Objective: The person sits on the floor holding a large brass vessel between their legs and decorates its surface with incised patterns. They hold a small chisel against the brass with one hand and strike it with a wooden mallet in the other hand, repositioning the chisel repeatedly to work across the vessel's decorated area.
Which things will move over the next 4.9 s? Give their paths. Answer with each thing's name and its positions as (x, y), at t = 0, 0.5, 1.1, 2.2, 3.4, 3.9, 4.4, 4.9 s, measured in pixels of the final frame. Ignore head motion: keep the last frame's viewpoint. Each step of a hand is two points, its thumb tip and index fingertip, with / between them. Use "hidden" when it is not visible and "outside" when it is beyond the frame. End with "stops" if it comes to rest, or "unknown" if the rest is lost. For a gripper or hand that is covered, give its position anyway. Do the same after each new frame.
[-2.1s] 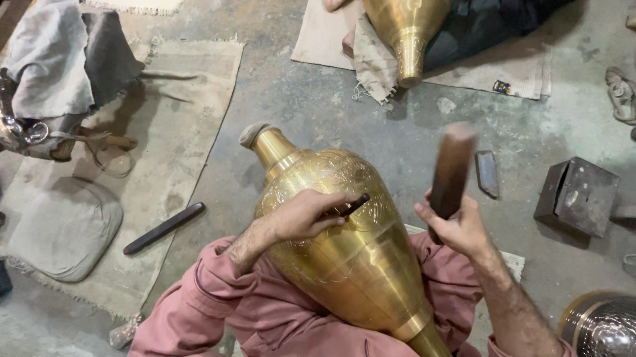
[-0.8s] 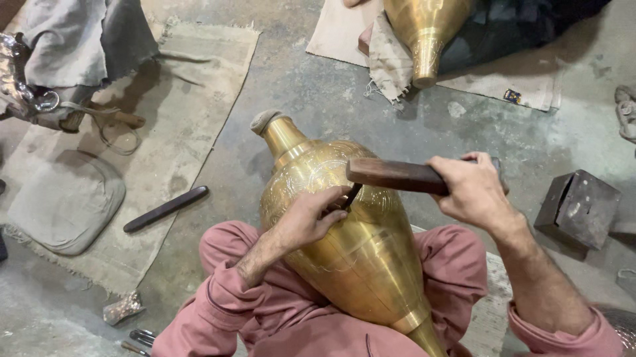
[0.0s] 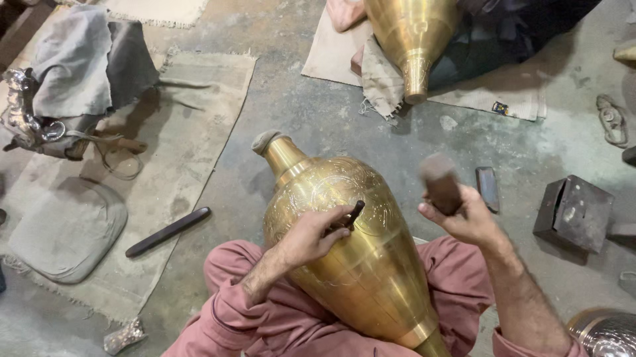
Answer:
dark wooden mallet stick: (443, 188) (460, 190) (439, 228) (412, 220) (351, 176) (348, 185) (338, 179) (349, 176)
small dark metal chisel: (354, 214) (357, 217) (366, 232) (318, 225) (321, 221) (317, 230) (311, 224) (318, 221)
left hand: (346, 233)/(355, 206) (348, 236)/(357, 210) (347, 243)/(371, 227) (334, 232)/(323, 222) (331, 230)/(322, 222) (327, 233)/(316, 226) (326, 232)/(317, 225) (328, 228)/(317, 223)
right hand: (422, 211)/(424, 193) (428, 215)/(432, 199) (438, 235)/(444, 218) (432, 228)/(428, 213) (375, 173)/(359, 161) (363, 178)/(350, 166) (359, 176)/(344, 161) (365, 175)/(351, 161)

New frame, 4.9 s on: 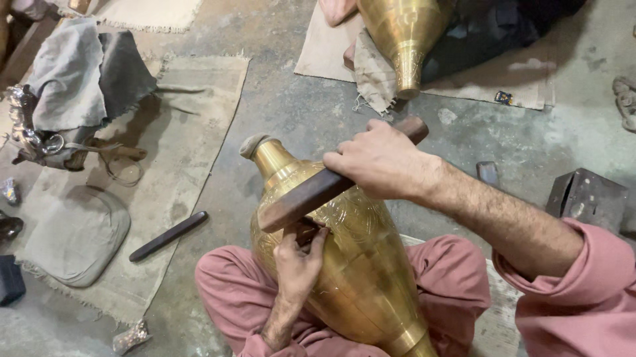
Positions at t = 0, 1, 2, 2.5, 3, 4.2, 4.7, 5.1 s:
dark wooden mallet stick: (338, 178) (342, 157) (358, 167) (359, 156) (365, 163) (325, 175) (331, 189) (337, 170)
small dark metal chisel: (312, 222) (320, 210) (331, 209) (326, 211) (333, 211) (311, 233) (313, 230) (320, 225)
left hand: (322, 229)/(311, 224) (330, 228)/(319, 205) (336, 232)/(331, 206) (333, 230)/(326, 205) (335, 232)/(332, 205) (324, 242)/(314, 229) (326, 242)/(318, 233) (329, 239)/(319, 220)
right hand: (355, 176)/(339, 162) (374, 171)/(361, 156) (373, 182)/(370, 162) (363, 180)/(370, 160) (374, 184)/(374, 166) (359, 186)/(352, 174) (359, 192)/(344, 175) (373, 184)/(360, 169)

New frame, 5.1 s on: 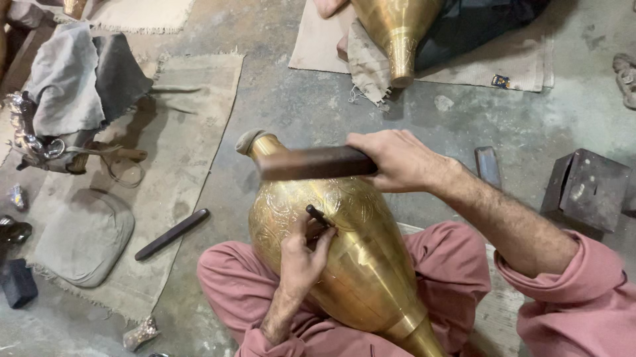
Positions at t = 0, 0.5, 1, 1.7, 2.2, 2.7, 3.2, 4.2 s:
dark wooden mallet stick: (333, 162) (357, 165) (401, 190) (423, 210) (419, 179) (355, 172) (387, 185) (352, 174)
small dark metal chisel: (319, 217) (330, 210) (350, 215) (362, 223) (348, 217) (324, 225) (339, 224) (328, 223)
left hand: (329, 231)/(318, 212) (335, 230)/(328, 205) (344, 230)/(346, 209) (349, 240)/(366, 216) (343, 236)/(347, 209) (334, 242)/(322, 219) (341, 240)/(336, 220) (338, 240)/(326, 218)
right hand: (370, 174)/(356, 159) (375, 181)/(371, 162) (408, 195)/(408, 179) (427, 223)/(431, 206) (416, 201)/(418, 186) (386, 182)/(377, 166) (404, 186)/(389, 177) (378, 182)/(368, 164)

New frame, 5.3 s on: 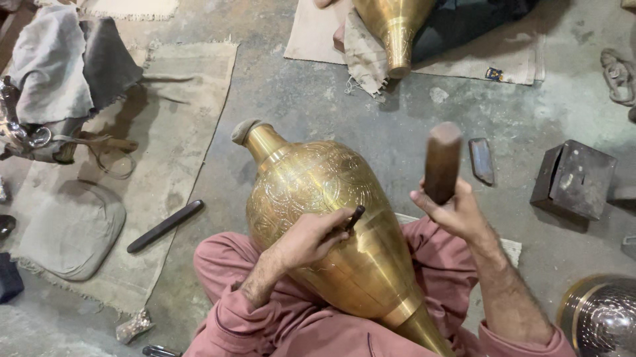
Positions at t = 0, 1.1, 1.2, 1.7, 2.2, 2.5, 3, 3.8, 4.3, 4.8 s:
dark wooden mallet stick: (442, 167) (442, 190) (412, 207) (386, 189) (403, 181) (400, 183) (396, 208) (473, 243) (435, 209) (376, 182)
small dark metal chisel: (354, 218) (355, 226) (349, 227) (336, 228) (344, 226) (348, 229) (349, 239) (282, 213) (303, 201) (297, 219)
left hand: (345, 237)/(356, 213) (345, 244)/(358, 223) (342, 243)/(354, 215) (336, 243)/(332, 217) (340, 244)/(342, 218) (340, 250)/(349, 223) (342, 252)/(352, 229) (297, 228)/(289, 205) (314, 216)/(306, 193) (313, 227)/(297, 212)
right hand: (414, 197)/(420, 185) (422, 211)/(422, 198) (421, 208)/(418, 194) (403, 192)/(390, 172) (401, 191)/(395, 175) (397, 201)/(396, 187) (410, 202)/(411, 187) (433, 239)/(443, 234) (416, 233)/(423, 221) (410, 191)/(407, 177)

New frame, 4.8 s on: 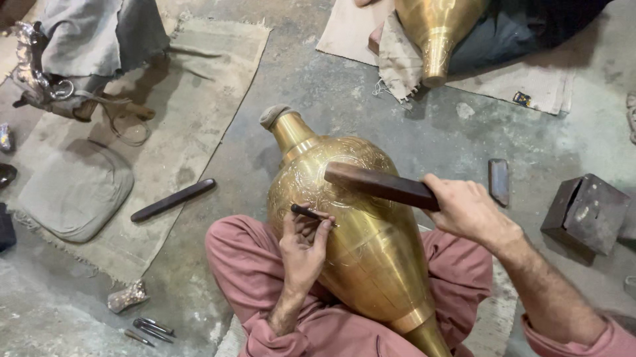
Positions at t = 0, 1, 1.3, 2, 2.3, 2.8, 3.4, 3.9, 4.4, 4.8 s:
dark wooden mallet stick: (393, 187) (315, 173) (328, 190) (314, 166) (335, 187) (326, 176) (333, 180) (328, 179) (332, 164) (353, 188)
small dark metal chisel: (309, 213) (324, 211) (327, 216) (330, 214) (331, 214) (326, 212) (335, 210) (336, 210) (338, 211) (343, 218)
left hand: (325, 223)/(310, 206) (340, 222)/(324, 204) (337, 221)/(324, 207) (342, 223)/(326, 201) (341, 223)/(329, 207) (341, 222)/(324, 202) (344, 223)/(335, 205) (345, 223)/(336, 206) (345, 226)/(339, 206) (348, 230)/(341, 210)
right hand: (426, 202)/(425, 187) (381, 177)/(360, 152) (372, 175)/(360, 162) (370, 178)/(365, 154) (376, 175)/(372, 161) (377, 183)/(373, 163) (383, 173)/(374, 156) (383, 180)/(370, 162) (387, 180)/(378, 159) (401, 184)/(391, 167)

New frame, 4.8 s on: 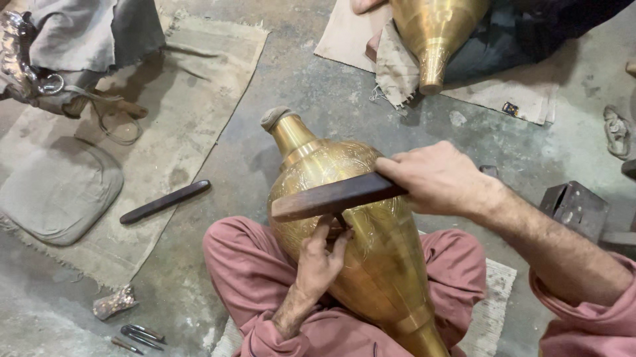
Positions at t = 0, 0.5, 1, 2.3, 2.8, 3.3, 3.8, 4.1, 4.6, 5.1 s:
dark wooden mallet stick: (353, 191) (357, 195) (354, 196) (369, 178) (368, 184) (374, 190) (373, 207) (383, 205) (419, 201) (469, 244)
small dark metal chisel: (341, 221) (341, 222) (345, 225) (344, 229) (343, 229) (347, 233) (351, 237) (352, 240) (321, 225) (285, 225)
left hand: (345, 234)/(339, 214) (346, 235)/(339, 213) (348, 241)/(341, 216) (347, 244)/(343, 221) (347, 248)/(342, 221) (346, 251)/(345, 223) (349, 255)/(351, 232) (351, 257)/(353, 231) (330, 242)/(326, 217) (301, 241)/(288, 217)
right hand: (400, 189)/(390, 172) (397, 191)/(395, 175) (400, 197)/(391, 177) (409, 209)/(407, 191) (402, 213)/(405, 193) (411, 207)/(415, 193) (415, 217)/(413, 199) (421, 230)/(416, 208) (425, 233)/(432, 213) (445, 248)/(446, 250)

